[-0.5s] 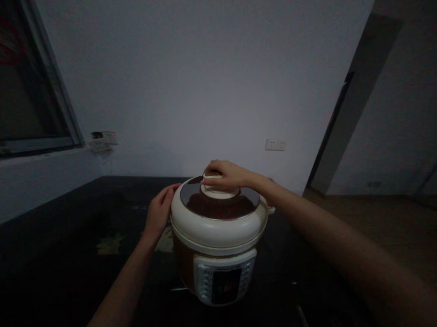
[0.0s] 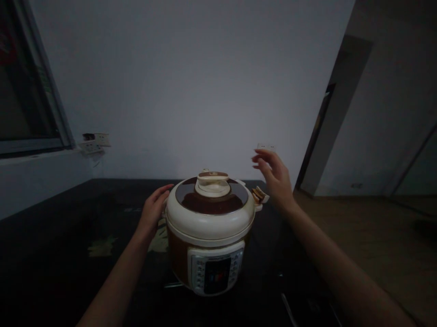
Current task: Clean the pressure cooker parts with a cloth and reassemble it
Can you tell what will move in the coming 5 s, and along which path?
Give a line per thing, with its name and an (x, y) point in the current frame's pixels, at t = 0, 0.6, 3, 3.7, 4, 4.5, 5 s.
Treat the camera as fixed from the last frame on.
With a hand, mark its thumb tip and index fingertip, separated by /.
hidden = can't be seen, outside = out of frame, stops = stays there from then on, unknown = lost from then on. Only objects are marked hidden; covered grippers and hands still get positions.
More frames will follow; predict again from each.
brown and cream pressure cooker: (210, 233) (214, 233) (263, 216) stops
left hand: (172, 191)/(173, 187) (172, 194)/(174, 189) (228, 191)/(230, 185) (225, 191)/(223, 182) (282, 315)/(298, 313) outside/(285, 304) (276, 326)/(283, 301)
right hand: (257, 161)/(254, 153) (257, 197)/(254, 192) unknown

